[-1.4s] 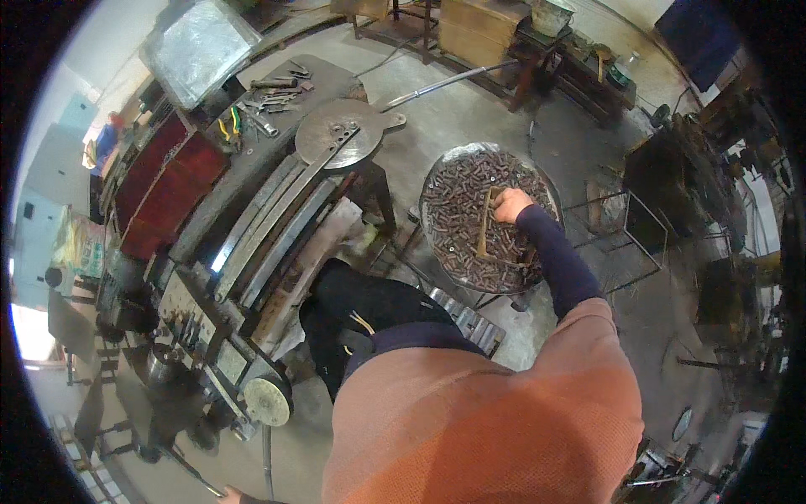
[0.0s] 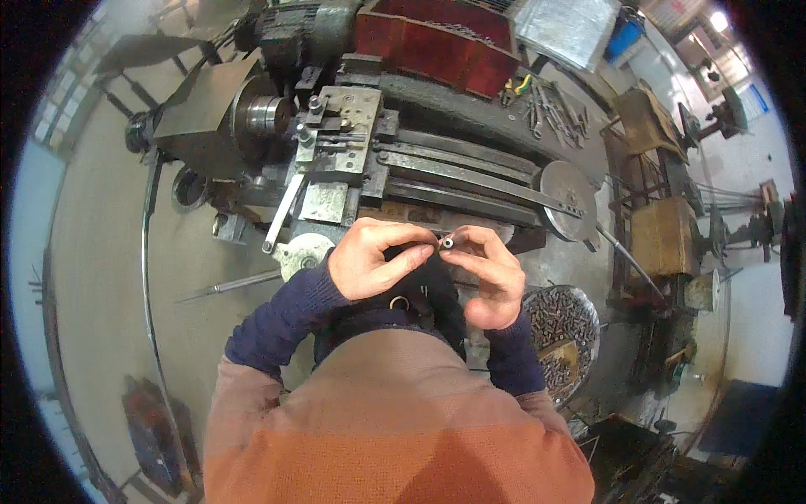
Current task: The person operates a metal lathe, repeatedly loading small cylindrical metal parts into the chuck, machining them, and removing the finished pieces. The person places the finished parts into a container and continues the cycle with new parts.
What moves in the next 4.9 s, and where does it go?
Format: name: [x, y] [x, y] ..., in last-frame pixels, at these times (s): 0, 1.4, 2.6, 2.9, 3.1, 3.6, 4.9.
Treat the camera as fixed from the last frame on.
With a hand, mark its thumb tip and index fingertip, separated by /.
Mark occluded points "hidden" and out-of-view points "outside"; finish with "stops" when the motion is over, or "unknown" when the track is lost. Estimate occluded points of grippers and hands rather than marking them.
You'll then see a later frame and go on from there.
small cylindrical metal part: [447, 243] [427, 236] [389, 217] [373, 216] [370, 216] [367, 212] [296, 120]
left hand: [427, 250]/[432, 240] [419, 240]/[418, 242] [372, 218]/[390, 237] [355, 214]/[376, 234] [357, 215]/[376, 234] [353, 213]/[372, 229] [162, 305]/[154, 311]
right hand: [469, 308]/[447, 251] [442, 277]/[426, 248] [412, 263]/[387, 227] [399, 258]/[373, 225] [397, 257]/[371, 225] [394, 255]/[368, 223] [309, 122]/[297, 116]

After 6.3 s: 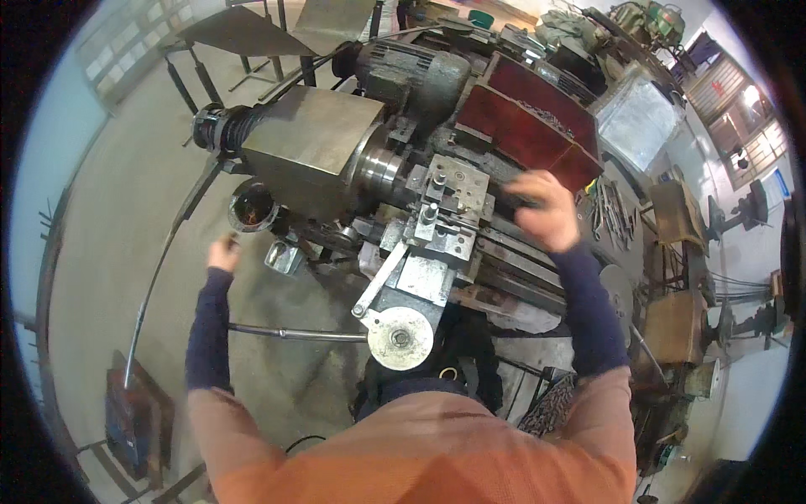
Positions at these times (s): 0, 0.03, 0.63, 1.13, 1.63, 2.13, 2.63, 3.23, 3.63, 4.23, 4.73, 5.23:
long curved metal lever: [159, 265] [159, 265] [159, 265] [159, 265] [159, 265] [159, 265] [159, 265] [159, 265] [159, 265] [182, 271] [203, 288] [300, 259]
steel lever with large grey disc: [645, 350] [645, 350] [640, 345] [635, 363] [613, 378] [611, 376] [644, 358] [651, 367] stops
left hand: [239, 246]/[234, 234] [256, 253]/[251, 242] [248, 269]/[244, 258] [217, 321]/[222, 319] [211, 320]/[212, 316] [214, 311]/[217, 307] [262, 256]/[257, 244] [286, 253]/[279, 255] [273, 243]/[267, 230] [180, 302]/[171, 316] [205, 326]/[200, 335] [248, 280]/[240, 268]
right hand: [523, 214]/[513, 188] [543, 226]/[535, 199] [643, 346]/[649, 332] [635, 376]/[640, 376] [603, 401]/[608, 402] [605, 397]/[609, 396] [644, 362]/[651, 363] [652, 328]/[658, 321] [523, 194]/[511, 169] [406, 176]/[414, 169] [416, 179]/[421, 173] [455, 223]/[431, 208]

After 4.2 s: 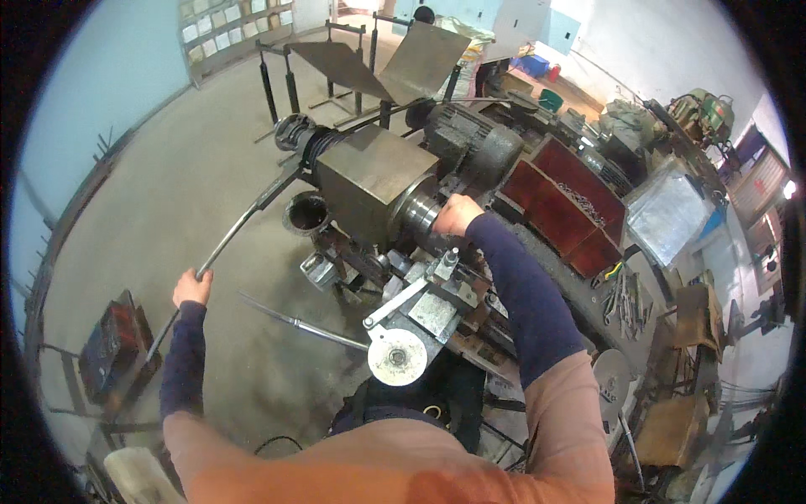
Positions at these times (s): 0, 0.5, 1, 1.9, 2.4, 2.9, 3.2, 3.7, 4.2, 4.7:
small cylindrical metal part: hidden hidden [441, 239] hidden hidden hidden hidden hidden [385, 174] [385, 174]
small cylindrical metal part: hidden hidden hidden hidden hidden hidden hidden outside [525, 399] [511, 382]
long curved metal lever: [223, 243] [238, 263] [269, 284] stops
left hand: [209, 271]/[195, 281] [224, 299]/[216, 305] [282, 265]/[278, 254] [376, 165]/[359, 166] [355, 150]/[339, 149] [347, 184]/[342, 174] [328, 190]/[330, 176] [335, 215]/[340, 200] [511, 400]/[529, 387] [508, 391]/[515, 382]
right hand: [436, 224]/[445, 220] [444, 228]/[449, 225] [464, 265]/[447, 247] [535, 365]/[538, 340] [584, 453]/[593, 439] outside outside outside [547, 438]/[531, 405] [541, 415]/[511, 391]

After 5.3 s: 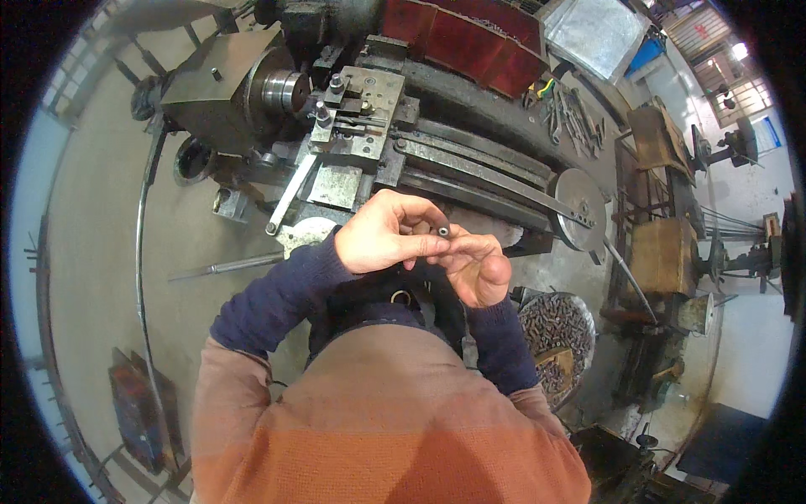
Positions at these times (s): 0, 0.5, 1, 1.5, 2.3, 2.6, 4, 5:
small cylindrical metal part: [443, 232] [442, 236] [432, 222] [430, 231] [430, 232] [430, 235] [425, 234] [386, 212]
left hand: [444, 245]/[446, 236] [441, 248]/[445, 235] [420, 228]/[432, 224] [422, 233]/[438, 234] [424, 237]/[440, 232] [424, 245]/[429, 241] [418, 244]/[414, 247] [365, 200]/[375, 228]
right hand: [497, 265]/[446, 245] [499, 269]/[450, 245] [484, 298]/[444, 249] [481, 316]/[441, 262] [456, 305]/[435, 263] [445, 289]/[443, 256] [430, 278]/[427, 247] [407, 260]/[384, 221]

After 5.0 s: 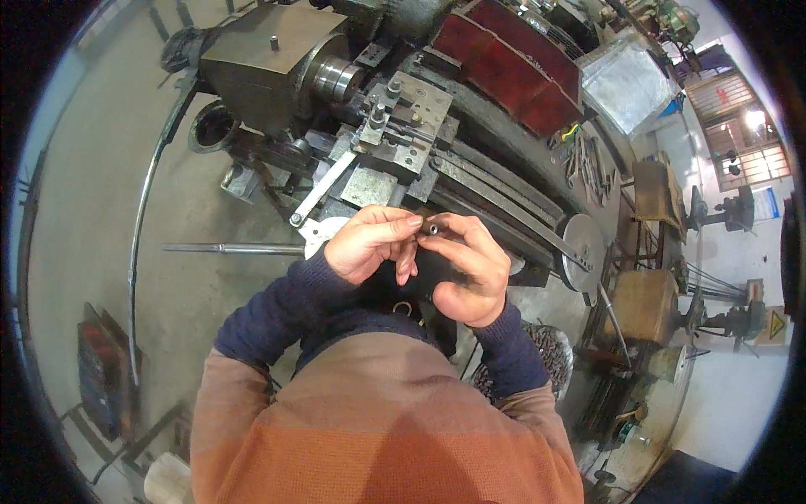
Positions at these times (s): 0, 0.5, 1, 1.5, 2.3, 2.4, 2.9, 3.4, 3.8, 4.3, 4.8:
small cylindrical metal part: [432, 229] [409, 213] [372, 103] [358, 97] hidden hidden hidden hidden hidden hidden hidden
long curved metal lever: [139, 214] [139, 214] [139, 214] [147, 194] [107, 195] stops
steel lever with large grey disc: [616, 325] [616, 325] [616, 325] [616, 325] [616, 325] [616, 325] [599, 299] [597, 326] [576, 337] [574, 333] [606, 315]
lathe tool slide block: [409, 121] [409, 121] [409, 121] [409, 121] [409, 121] [409, 121] [409, 121] [403, 127] [402, 129] [400, 130] [378, 149]
left hand: [413, 213]/[415, 242] [401, 204]/[398, 233] [257, 165]/[258, 150] [147, 264]/[138, 249] [132, 167]/[134, 149] [187, 172]/[186, 167] [207, 187]/[208, 181] [163, 262]/[171, 256] [160, 253]/[165, 250] [162, 242]/[166, 235] [194, 195]/[190, 185]
right hand: [442, 279]/[431, 238] [422, 260]/[412, 221] [392, 125]/[380, 105] [371, 102]/[365, 95] [395, 94]/[387, 78] [438, 100]/[428, 76] [605, 291]/[609, 279] [595, 340]/[600, 339] [565, 357]/[574, 357] [564, 354]/[569, 355] [609, 322]/[613, 325]

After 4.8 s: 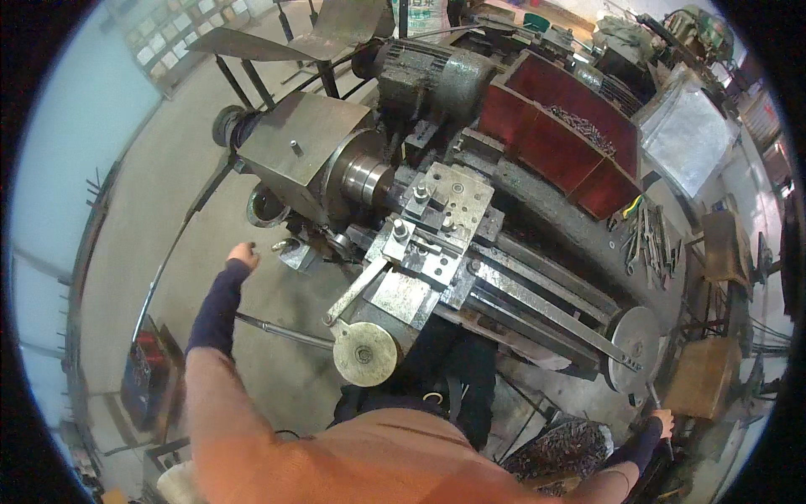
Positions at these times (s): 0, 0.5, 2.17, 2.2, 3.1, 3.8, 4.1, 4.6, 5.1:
small cylindrical metal part: hidden hidden [337, 252] [340, 254] [299, 143] hidden hidden hidden hidden
steel lever with large grey disc: [657, 406] [658, 405] [661, 429] stops
short metal switch handle: [281, 246] [290, 250] [255, 271] [255, 271] [255, 271] hidden hidden hidden hidden
left hand: [255, 256]/[252, 246] [298, 259]/[292, 257] [329, 270]/[329, 246] [338, 269]/[337, 248] [296, 143]/[297, 134] [259, 190]/[268, 164] [288, 271]/[286, 269] [290, 272]/[292, 265] [286, 280]/[290, 272]
right hand: [660, 413]/[663, 416] [653, 410]/[666, 407] [380, 291]/[349, 266] [381, 293]/[352, 266] [550, 346]/[545, 320] [593, 416]/[600, 397] [588, 484]/[598, 472] [550, 480]/[556, 479] [559, 484]/[569, 481]

